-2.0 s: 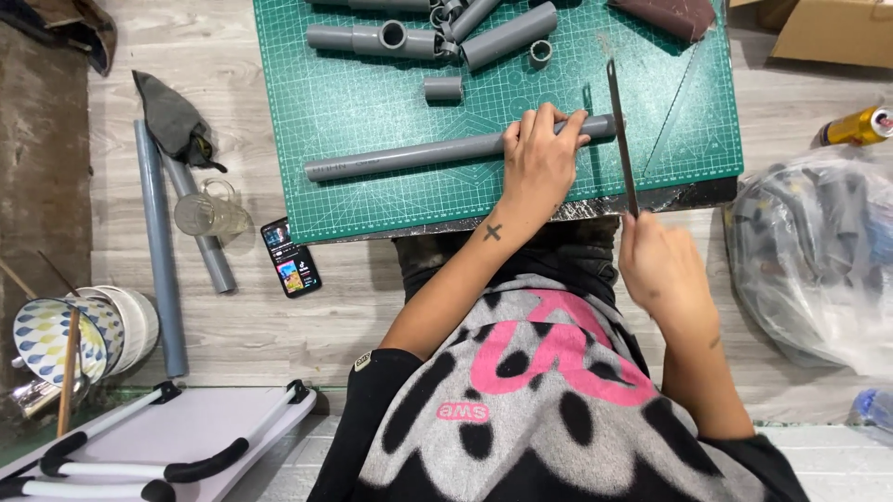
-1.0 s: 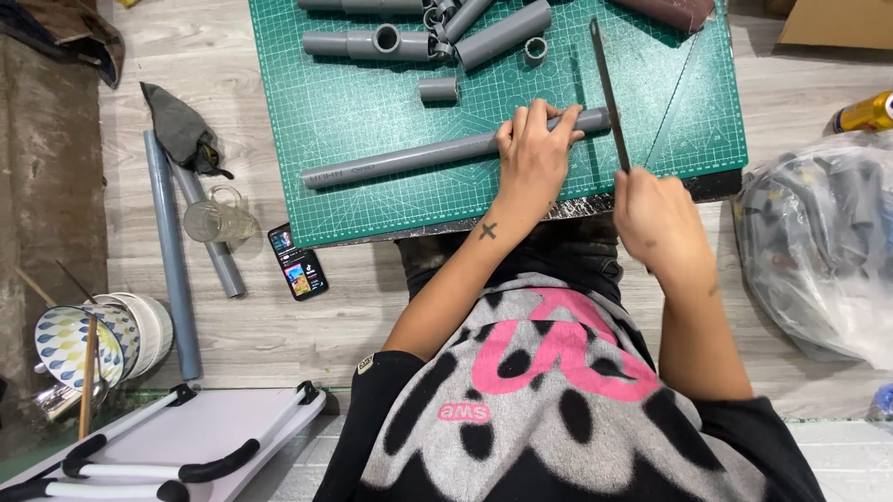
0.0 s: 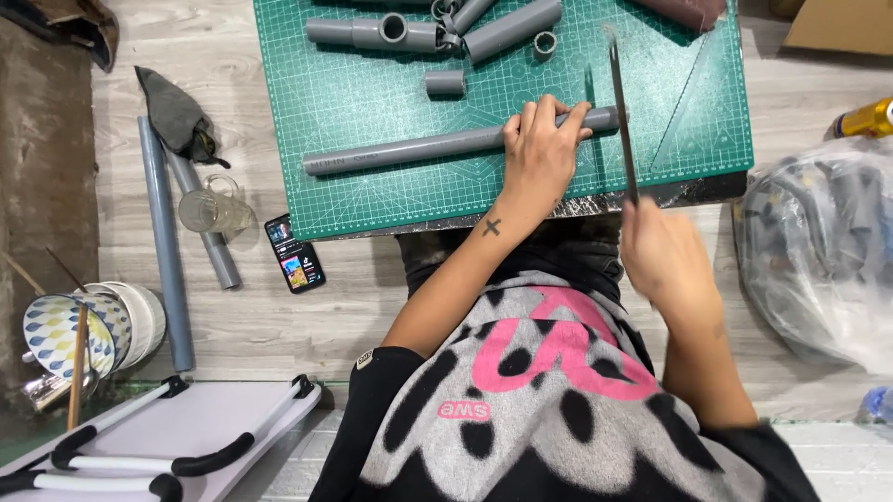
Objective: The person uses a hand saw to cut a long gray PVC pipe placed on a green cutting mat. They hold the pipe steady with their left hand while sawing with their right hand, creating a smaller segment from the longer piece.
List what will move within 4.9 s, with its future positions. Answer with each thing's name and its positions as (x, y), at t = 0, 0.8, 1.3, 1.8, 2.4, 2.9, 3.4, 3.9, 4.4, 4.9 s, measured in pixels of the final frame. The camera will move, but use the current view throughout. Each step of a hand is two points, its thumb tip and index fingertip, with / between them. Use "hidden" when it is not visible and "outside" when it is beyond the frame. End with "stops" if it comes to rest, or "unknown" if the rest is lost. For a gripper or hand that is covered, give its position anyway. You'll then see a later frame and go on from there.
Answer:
dark wide hacksaw blade: (624, 123) (625, 134) (616, 67) (622, 104) (628, 141) (618, 89) (623, 130) (618, 76) (617, 78) (622, 114)
right hand: (627, 204)/(637, 235) (623, 214)/(637, 245) (616, 147)/(632, 178) (629, 183)/(644, 211) (628, 220)/(642, 247) (622, 169)/(634, 199) (625, 211)/(637, 238) (619, 155)/(626, 192) (616, 159)/(626, 195) (622, 195)/(633, 224)

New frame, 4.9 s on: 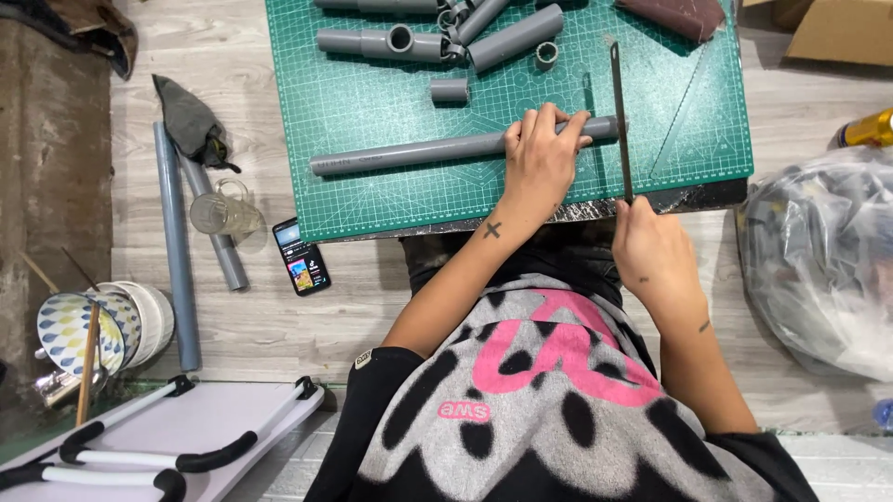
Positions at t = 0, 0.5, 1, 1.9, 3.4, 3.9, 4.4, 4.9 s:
dark wide hacksaw blade: (622, 123) (619, 105) (614, 81) (623, 138) (613, 87) (614, 89) (620, 119) (622, 143)
right hand: (621, 202)/(633, 231) (620, 182)/(633, 212) (617, 161)/(629, 195) (624, 216)/(638, 244) (616, 162)/(629, 190) (618, 164)/(626, 196) (623, 201)/(637, 225) (617, 224)/(634, 248)

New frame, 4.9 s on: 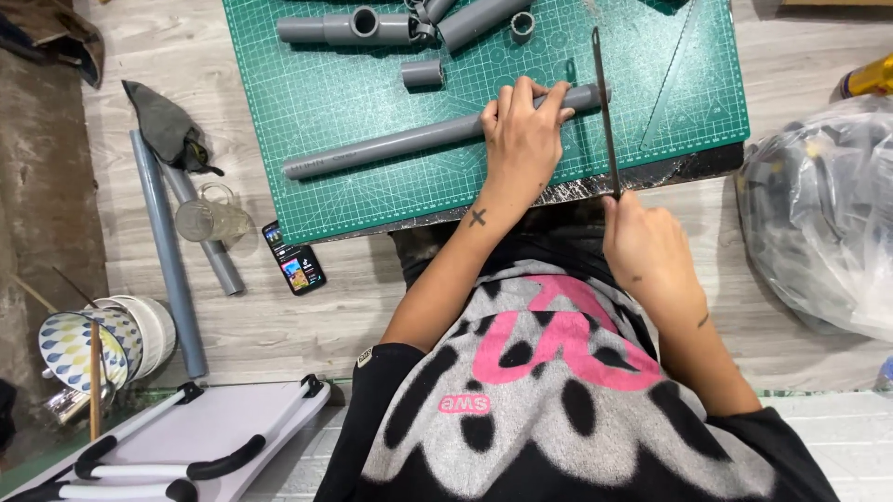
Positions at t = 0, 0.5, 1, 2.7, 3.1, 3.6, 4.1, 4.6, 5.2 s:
thin teal hacksaw blade: (666, 72) (666, 72) (666, 72) hidden (738, 82) (710, 154) (606, 92) (600, 84) (601, 83)

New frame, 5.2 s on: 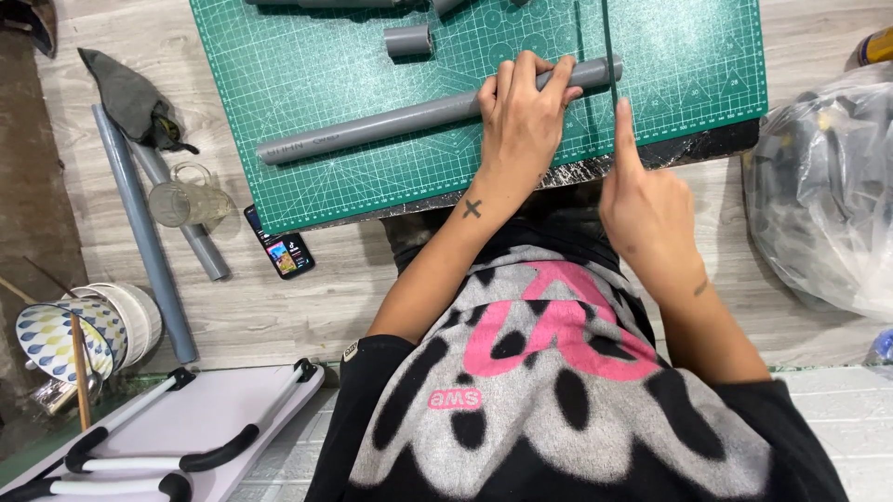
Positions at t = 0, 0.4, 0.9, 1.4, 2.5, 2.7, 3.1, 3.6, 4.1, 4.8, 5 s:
thin teal hacksaw blade: (610, 53) (611, 66) (610, 61) (613, 64) (616, 88) (610, 40) (613, 75) (614, 75) (614, 78) (610, 27) (611, 60)
right hand: (620, 169)/(626, 101) (617, 183)/(625, 115) (613, 180)/(624, 110) (616, 184)/(626, 113) (629, 208)/(632, 136) (618, 164)/(625, 93) (620, 195)/(626, 125) (618, 201)/(624, 128) (621, 207)/(623, 131) (613, 159)/(623, 76) (619, 184)/(627, 112)

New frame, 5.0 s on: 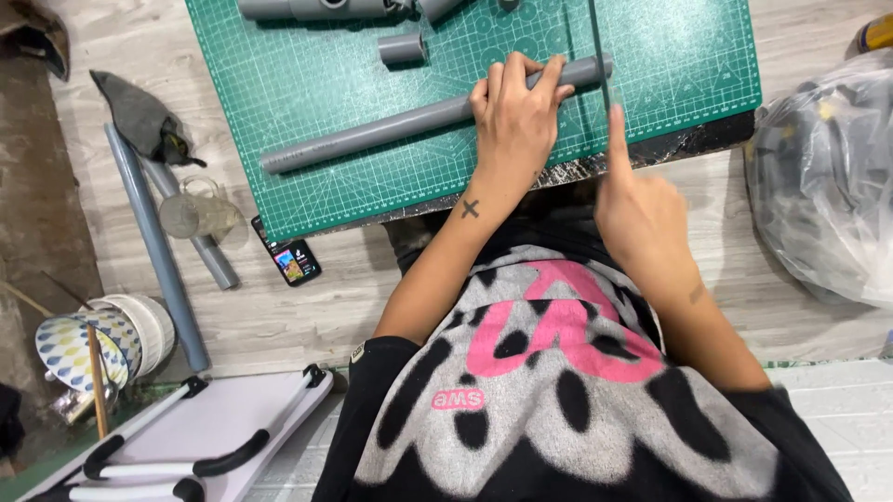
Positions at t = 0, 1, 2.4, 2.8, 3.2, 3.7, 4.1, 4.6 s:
thin teal hacksaw blade: (600, 59) (602, 36) (606, 94) (604, 35) (602, 35) (604, 76) (606, 74) (602, 49)
right hand: (614, 181)/(618, 109) (610, 166)/(616, 95) (617, 219)/(618, 146) (608, 168)/(615, 90) (607, 152)/(616, 82) (613, 206)/(617, 128) (618, 208)/(619, 128) (610, 180)/(616, 101)

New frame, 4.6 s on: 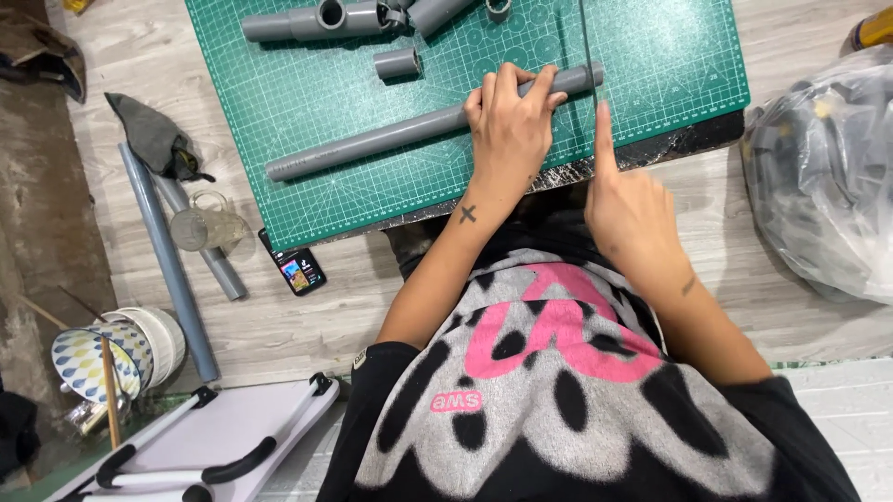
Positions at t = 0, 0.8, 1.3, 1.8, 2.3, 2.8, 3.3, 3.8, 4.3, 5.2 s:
thin teal hacksaw blade: (589, 56) (596, 92) (590, 63) (584, 28) (581, 31) (586, 56) (595, 100) (594, 100) (590, 69) (592, 75)
right hand: (602, 182)/(605, 105) (613, 210)/(611, 137) (603, 189)/(605, 114) (596, 152)/(598, 75) (599, 153)/(598, 78) (609, 178)/(605, 107) (613, 216)/(612, 147) (611, 216)/(608, 146) (605, 193)/(604, 118) (606, 199)/(606, 127)

